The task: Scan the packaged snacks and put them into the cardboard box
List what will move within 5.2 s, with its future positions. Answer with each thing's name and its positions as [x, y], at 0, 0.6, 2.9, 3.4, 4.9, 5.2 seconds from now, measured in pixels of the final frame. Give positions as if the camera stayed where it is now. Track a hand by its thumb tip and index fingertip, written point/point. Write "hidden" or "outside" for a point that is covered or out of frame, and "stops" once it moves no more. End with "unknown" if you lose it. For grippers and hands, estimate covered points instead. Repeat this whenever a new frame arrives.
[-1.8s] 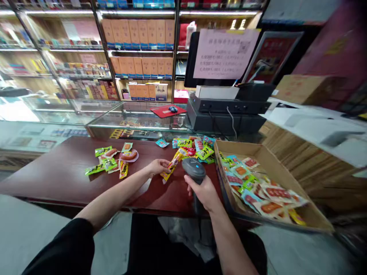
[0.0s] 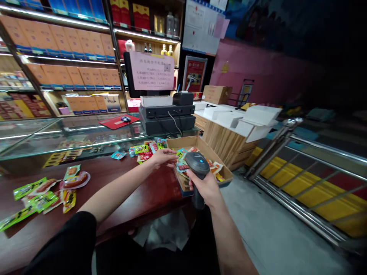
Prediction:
gray handheld barcode scanner: [197, 166] [141, 160] [155, 145] [207, 151] [161, 154] [159, 156]
long yellow sausage packet: [173, 169] [194, 169] stops
small blue snack packet: [119, 155] [119, 155] [137, 140] hidden hidden hidden
left hand: [180, 157]/[176, 154] [121, 158]/[119, 157] [136, 139]/[135, 139] [191, 145]/[190, 144] unknown
right hand: [186, 170]/[188, 172] [133, 166]/[138, 169] [148, 150]/[152, 154] [198, 153]/[198, 160] [154, 158]/[157, 162] [153, 160]/[156, 163]

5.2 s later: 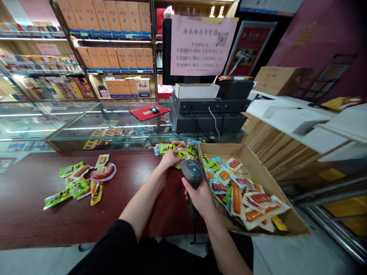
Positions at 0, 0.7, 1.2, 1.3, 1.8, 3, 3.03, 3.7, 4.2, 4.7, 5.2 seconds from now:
gray handheld barcode scanner: [192, 173] [155, 173] [156, 172] [159, 172] [225, 184] [175, 160] [175, 159] [176, 162] [168, 174] [168, 177] [167, 177]
green snack packet: [166, 148] [141, 157] [142, 157] [143, 157] [211, 155] [218, 177] stops
green snack packet: hidden [167, 149] [167, 149] [167, 149] [167, 149] [167, 147] [167, 147] [161, 150] [147, 168] [149, 163] [152, 162]
left hand: [185, 159]/[182, 157] [138, 157]/[135, 157] [139, 158]/[136, 157] [141, 158]/[138, 157] [213, 159]/[208, 155] [163, 149]/[160, 149] [163, 149]/[160, 149] [156, 149]/[154, 152] [149, 174]/[150, 159] [149, 164]/[149, 161] [150, 164]/[150, 161]
right hand: [183, 178]/[185, 180] [146, 182]/[152, 183] [148, 181]/[153, 183] [150, 181]/[156, 183] [211, 190]/[212, 197] [167, 164]/[171, 170] [167, 164]/[170, 170] [168, 167]/[171, 172] [161, 180]/[166, 179] [162, 186]/[166, 186] [160, 185]/[165, 186]

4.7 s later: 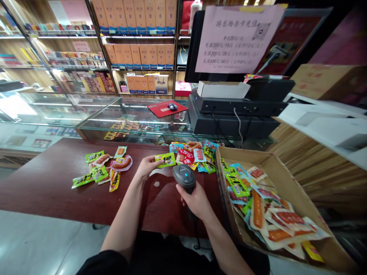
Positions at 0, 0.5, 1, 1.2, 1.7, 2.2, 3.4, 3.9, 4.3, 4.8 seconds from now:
gray handheld barcode scanner: [184, 177] [183, 177] [246, 187] [320, 219] [276, 203] [214, 173] [204, 175] [182, 175] [180, 175] [225, 177]
green snack packet: [165, 160] [167, 160] [205, 157] [261, 173] [239, 185] stops
blue snack packet: [177, 147] [177, 147] [177, 147] [177, 147] [177, 147] hidden [182, 156] [166, 159] [166, 159] [191, 157]
left hand: [165, 161]/[165, 159] [166, 161]/[166, 158] [207, 158]/[204, 155] [262, 175]/[254, 167] [233, 165]/[228, 160] [191, 155]/[189, 152] [182, 156]/[180, 155] [163, 159]/[162, 157] [162, 158]/[161, 156] [189, 156]/[188, 154]
right hand: [178, 185]/[181, 185] [176, 184]/[181, 185] [231, 192]/[231, 200] [291, 217]/[284, 227] [256, 205]/[252, 213] [203, 177]/[206, 183] [195, 180]/[198, 182] [174, 182]/[177, 184] [172, 182]/[176, 184] [214, 184]/[214, 190]

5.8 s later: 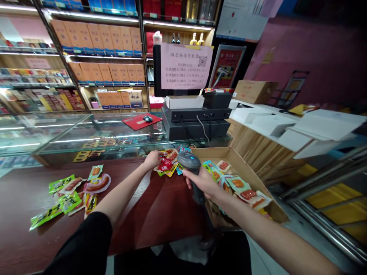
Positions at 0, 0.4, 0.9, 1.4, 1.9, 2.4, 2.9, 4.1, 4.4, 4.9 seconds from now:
gray handheld barcode scanner: [189, 163] [184, 163] [166, 170] [169, 188] [178, 167] [180, 166] [234, 167] [166, 156] [160, 156] [161, 163]
red curved snack packet: [165, 163] [163, 163] [148, 160] [152, 159] [159, 153] [160, 152] [201, 151] hidden hidden hidden
blue snack packet: hidden hidden hidden hidden [146, 160] [146, 160] [146, 160] [146, 160] [151, 161] [139, 171]
left hand: [162, 160]/[165, 157] [165, 167]/[166, 163] [145, 159]/[144, 156] [149, 161]/[146, 159] [159, 158]/[154, 156] [160, 158]/[156, 156] [197, 154]/[192, 151] [143, 155]/[141, 151] [148, 164]/[152, 160] [143, 171]/[144, 164]
right hand: [182, 171]/[186, 174] [177, 171]/[183, 171] [161, 179]/[167, 181] [163, 200]/[167, 198] [172, 175]/[177, 180] [173, 176]/[178, 181] [223, 173]/[223, 179] [159, 164]/[162, 167] [152, 163]/[156, 167] [154, 170]/[157, 173]

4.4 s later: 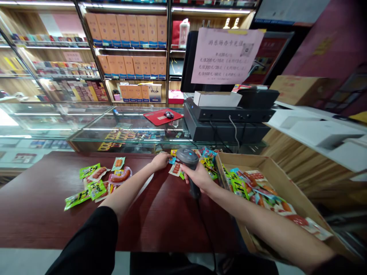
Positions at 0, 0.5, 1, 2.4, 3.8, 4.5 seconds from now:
gray handheld barcode scanner: [188, 159] [188, 166] [187, 172] [242, 177] [197, 167] [188, 168]
blue snack packet: [172, 160] [160, 169] [166, 160] [208, 161] hidden hidden
small yellow and white snack packet: [175, 169] [175, 169] [175, 169] [175, 169] [176, 169] [165, 164]
left hand: [169, 162]/[173, 159] [163, 170]/[165, 163] [167, 160]/[163, 157] [209, 161]/[203, 157] [178, 180]/[182, 168] [165, 166]/[166, 162]
right hand: [179, 165]/[183, 170] [181, 173]/[183, 176] [179, 183]/[182, 185] [230, 183]/[230, 187] [188, 174]/[189, 177] [180, 176]/[183, 179]

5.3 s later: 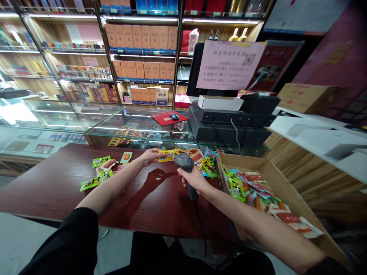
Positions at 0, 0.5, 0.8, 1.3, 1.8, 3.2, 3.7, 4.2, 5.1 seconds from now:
gray handheld barcode scanner: [184, 163] [222, 165] [276, 180] [264, 176] [205, 161] [186, 164] [184, 165] [194, 164] [242, 166]
small yellow and white snack packet: [166, 155] [203, 155] [253, 170] hidden hidden hidden hidden hidden hidden
green snack packet: [184, 169] [184, 169] [184, 169] [184, 169] [184, 169] [168, 156] [168, 156] [175, 155] hidden
left hand: [167, 155]/[162, 153] [199, 157]/[195, 154] [246, 168]/[240, 166] [229, 161]/[224, 160] [186, 155]/[184, 154] [169, 158]/[165, 155] [169, 157]/[164, 154] [177, 157]/[174, 153] [209, 157]/[207, 156]
right hand: [177, 169]/[181, 173] [213, 169]/[215, 174] [260, 181]/[260, 186] [250, 179]/[251, 184] [196, 166]/[198, 169] [179, 171]/[182, 175] [176, 172]/[180, 176] [187, 170]/[190, 173] [230, 169]/[231, 173]

